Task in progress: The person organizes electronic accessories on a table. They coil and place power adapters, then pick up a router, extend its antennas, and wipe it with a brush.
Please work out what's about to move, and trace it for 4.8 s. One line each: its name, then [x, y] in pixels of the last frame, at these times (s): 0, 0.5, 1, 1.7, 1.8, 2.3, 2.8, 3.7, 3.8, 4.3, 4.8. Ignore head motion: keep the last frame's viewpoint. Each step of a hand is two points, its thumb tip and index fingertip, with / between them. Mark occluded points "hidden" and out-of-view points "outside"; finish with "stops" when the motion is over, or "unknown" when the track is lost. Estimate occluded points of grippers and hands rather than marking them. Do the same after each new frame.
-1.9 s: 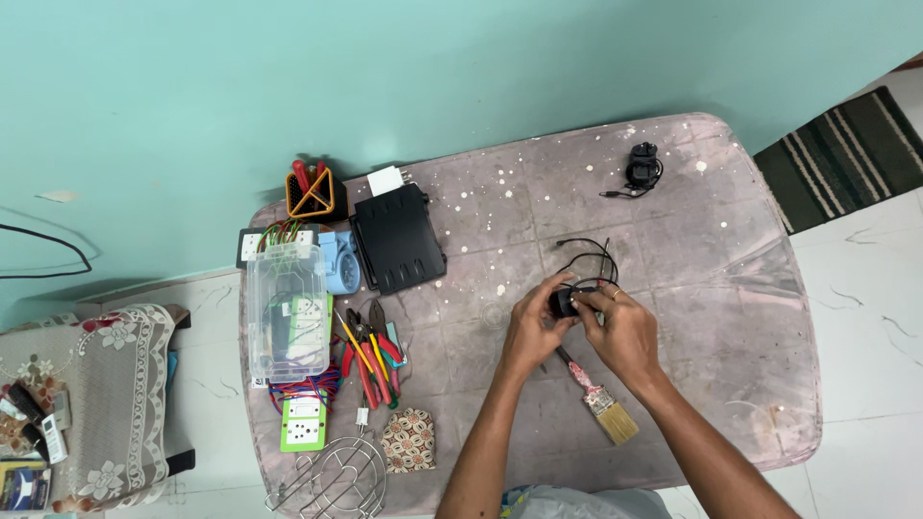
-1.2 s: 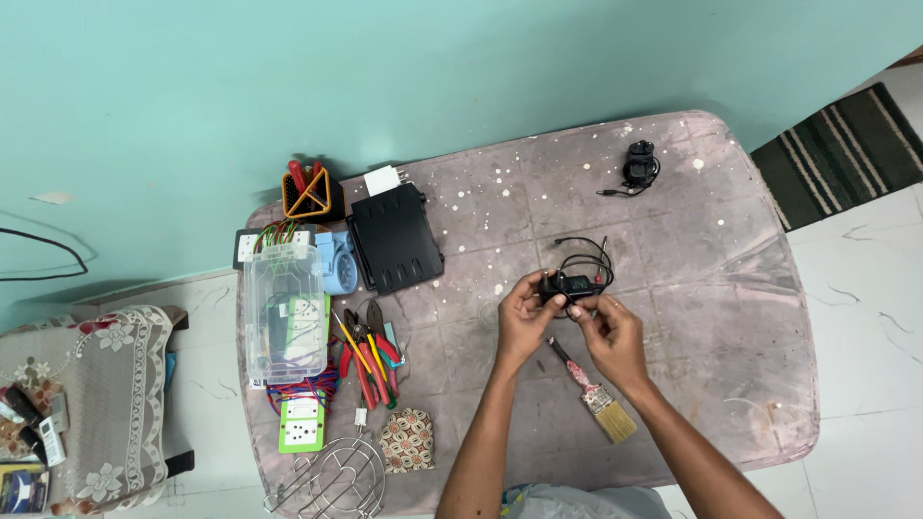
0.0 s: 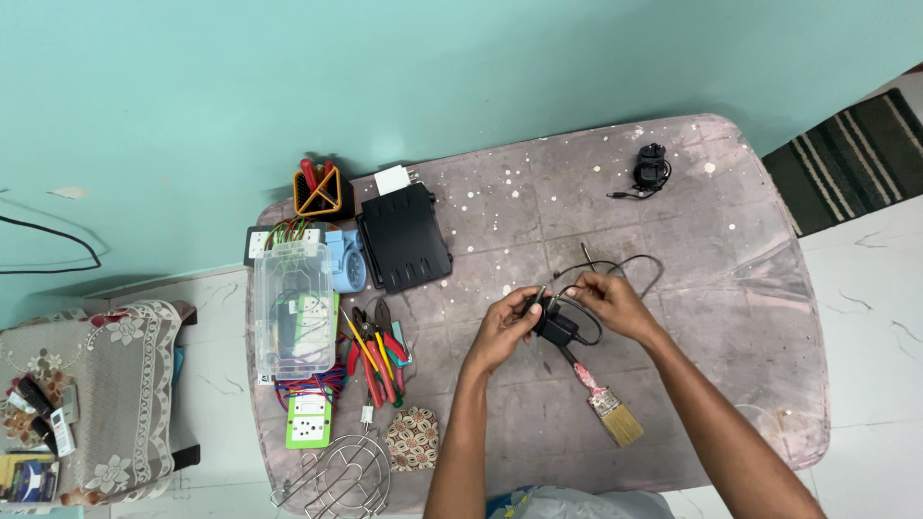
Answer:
black power adapter with cable: [555, 326] [557, 334] [545, 297] [552, 272] [548, 270] [560, 323] [555, 350] [561, 292] [558, 289] [549, 316] [556, 354]
left hand: [542, 307]/[548, 293] [553, 322]/[550, 298] [551, 295]/[536, 278] [530, 277]/[524, 266] [520, 273]/[518, 262] [531, 308]/[537, 293] [553, 345]/[543, 326] [539, 287]/[531, 275] [531, 282]/[530, 273] [515, 296]/[533, 287] [547, 336]/[547, 324]
right hand: [571, 294]/[578, 301] [565, 295]/[580, 300] [563, 304]/[569, 321] [551, 313]/[551, 318] [552, 315]/[553, 324] [573, 319]/[568, 306] [575, 303]/[592, 298] [562, 319]/[563, 327] [563, 320]/[561, 327] [570, 321]/[571, 313] [566, 316]/[585, 313]

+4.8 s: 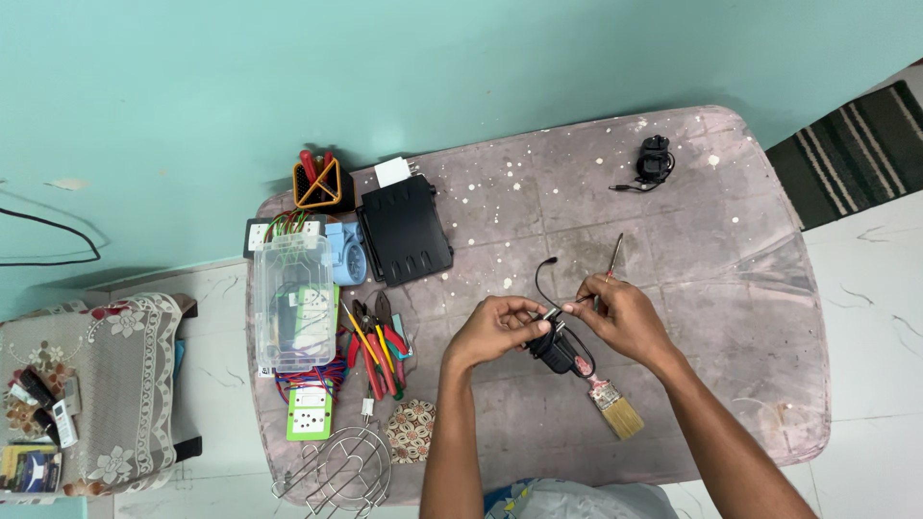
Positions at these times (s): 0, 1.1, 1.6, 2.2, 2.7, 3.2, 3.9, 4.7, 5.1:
black power adapter with cable: [554, 347] [550, 284] [555, 334] [548, 345] [544, 291] [556, 292] [549, 348] [557, 296] [559, 294]
left hand: [545, 329]/[545, 317] [514, 275]/[526, 269] [537, 305]/[546, 299] [555, 334]/[542, 312] [540, 289]/[522, 273] [524, 284]/[529, 274] [543, 324]/[541, 314] [536, 289]/[528, 272] [544, 297]/[533, 274]
right hand: [564, 309]/[583, 306] [543, 322]/[543, 334] [563, 321]/[567, 314] [574, 308]/[582, 316] [564, 315]/[554, 314] [544, 324]/[532, 329] [582, 301]/[587, 313] [554, 323]/[553, 325] [551, 324]/[551, 322]

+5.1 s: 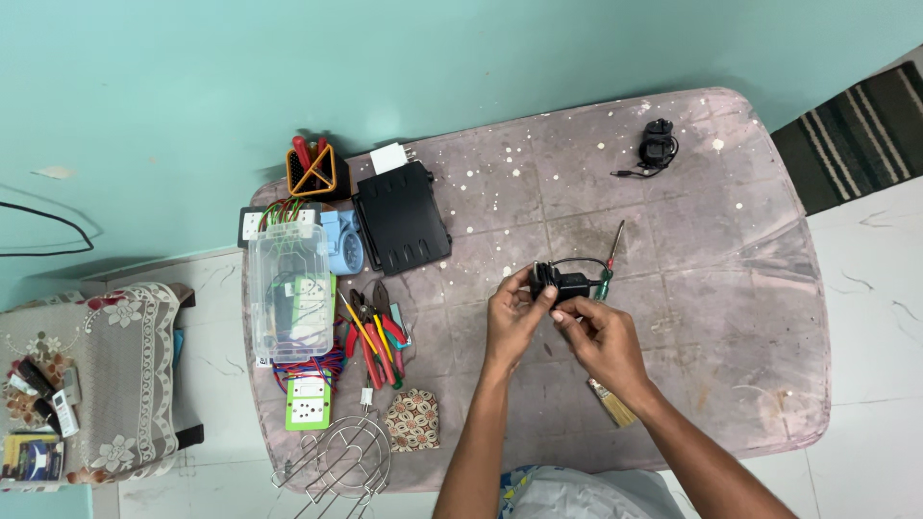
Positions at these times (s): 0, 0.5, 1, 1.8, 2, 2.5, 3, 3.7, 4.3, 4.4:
black power adapter with cable: [564, 285] [545, 281] [564, 289] [567, 288] [568, 290] [568, 297] stops
left hand: [549, 288]/[538, 265] [521, 281]/[527, 271] [543, 292]/[542, 276] [563, 300]/[543, 274] [561, 301]/[543, 278] [561, 307]/[546, 285] stops
right hand: [556, 316]/[556, 313] [567, 330]/[567, 317] [591, 306]/[581, 294] [583, 303]/[578, 292] [582, 306]/[576, 297] [585, 309]/[577, 298] [588, 307]/[578, 296] [587, 316]/[583, 308] stops

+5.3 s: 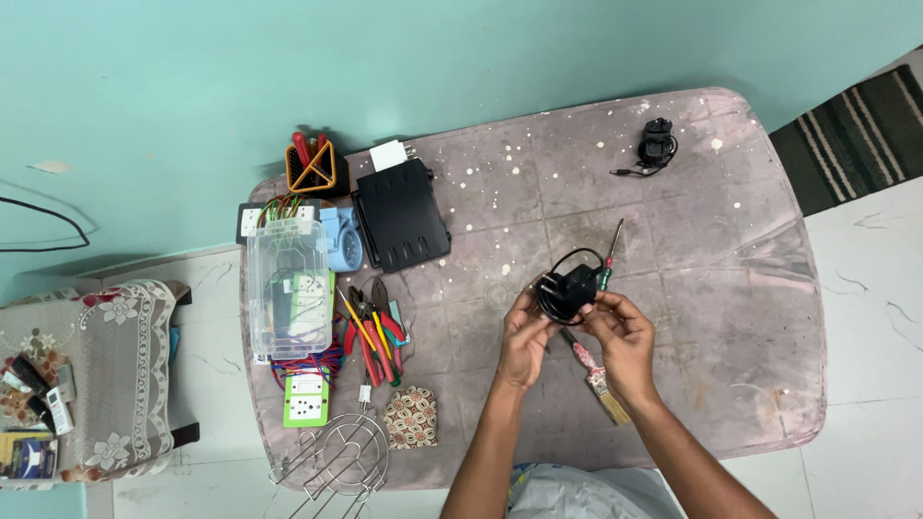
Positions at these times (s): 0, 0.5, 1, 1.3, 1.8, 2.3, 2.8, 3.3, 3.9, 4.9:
black power adapter with cable: [571, 290] [543, 299] [533, 299] [534, 300] [534, 309] [531, 308] [529, 307] [530, 307] [532, 310] [539, 310]
left hand: [545, 314]/[547, 276] [557, 307]/[545, 286] [516, 295]/[541, 289] [526, 294]/[539, 289] [530, 303]/[545, 312] [520, 301]/[541, 314] [517, 300]/[541, 310] [520, 299]/[540, 309] [522, 298]/[543, 311] [530, 295]/[547, 320]
right hand: [588, 307]/[588, 293] [568, 318]/[566, 302] [567, 324]/[567, 306] [565, 329]/[565, 311] [575, 330]/[576, 314] [569, 338]/[565, 317] [559, 343]/[555, 335] stops

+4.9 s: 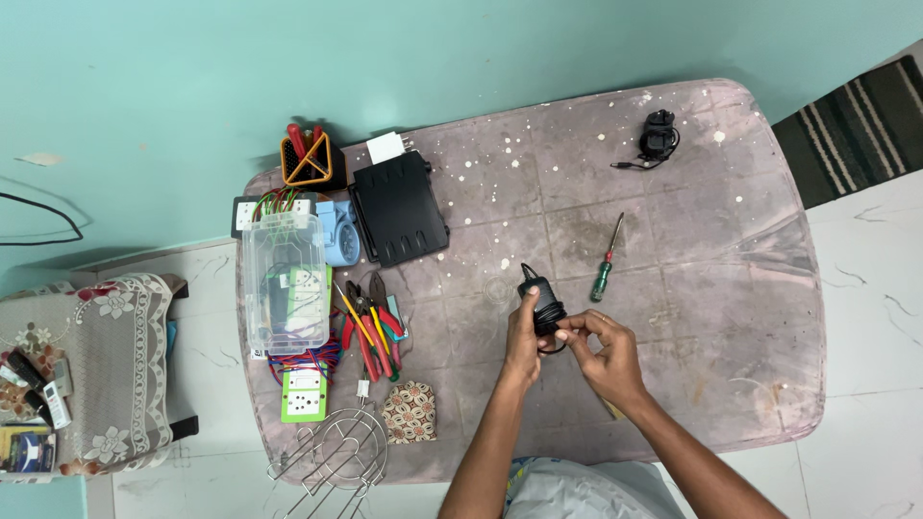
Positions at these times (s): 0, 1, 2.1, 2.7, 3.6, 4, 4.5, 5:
left hand: [532, 287]/[549, 313] [538, 322]/[551, 307] [544, 313]/[558, 306] [541, 310]/[558, 306] [536, 300]/[557, 308] [530, 295]/[556, 308] stops
right hand: [559, 334]/[561, 326] [564, 330]/[565, 322] [570, 328]/[594, 321] [565, 328]/[579, 326] [563, 324]/[576, 327] [560, 338]/[561, 318] [544, 349]/[548, 308] [554, 338]/[558, 307]

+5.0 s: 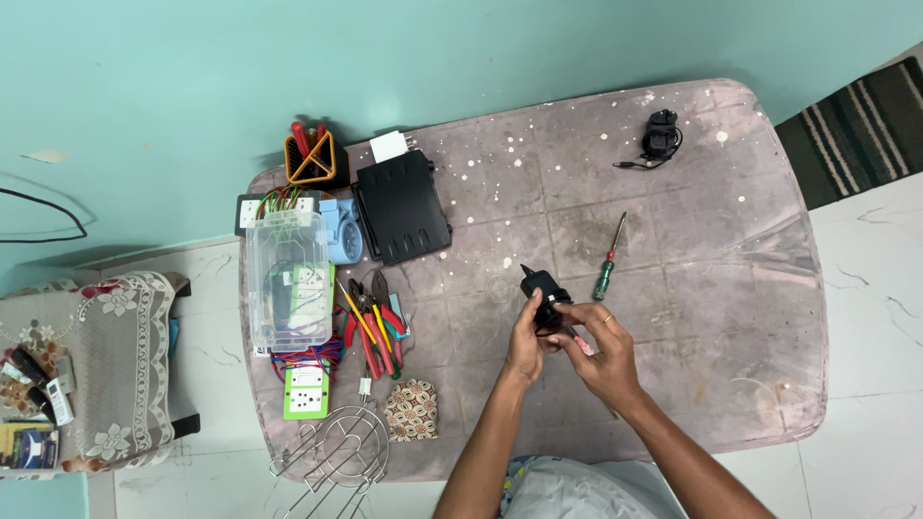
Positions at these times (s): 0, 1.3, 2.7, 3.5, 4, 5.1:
black power adapter with cable: [544, 296] [572, 331] [608, 261] [701, 131] [697, 132] [663, 140]
left hand: [532, 291]/[558, 307] [568, 322]/[586, 321] [588, 267]/[574, 259] [685, 160]/[670, 137] [693, 162]/[670, 146] [532, 225]/[516, 190]
right hand: [555, 338]/[560, 307] [575, 303]/[583, 306] [615, 267]/[622, 251] [703, 139]/[701, 141] [701, 138]/[695, 144] [548, 204]/[558, 171]

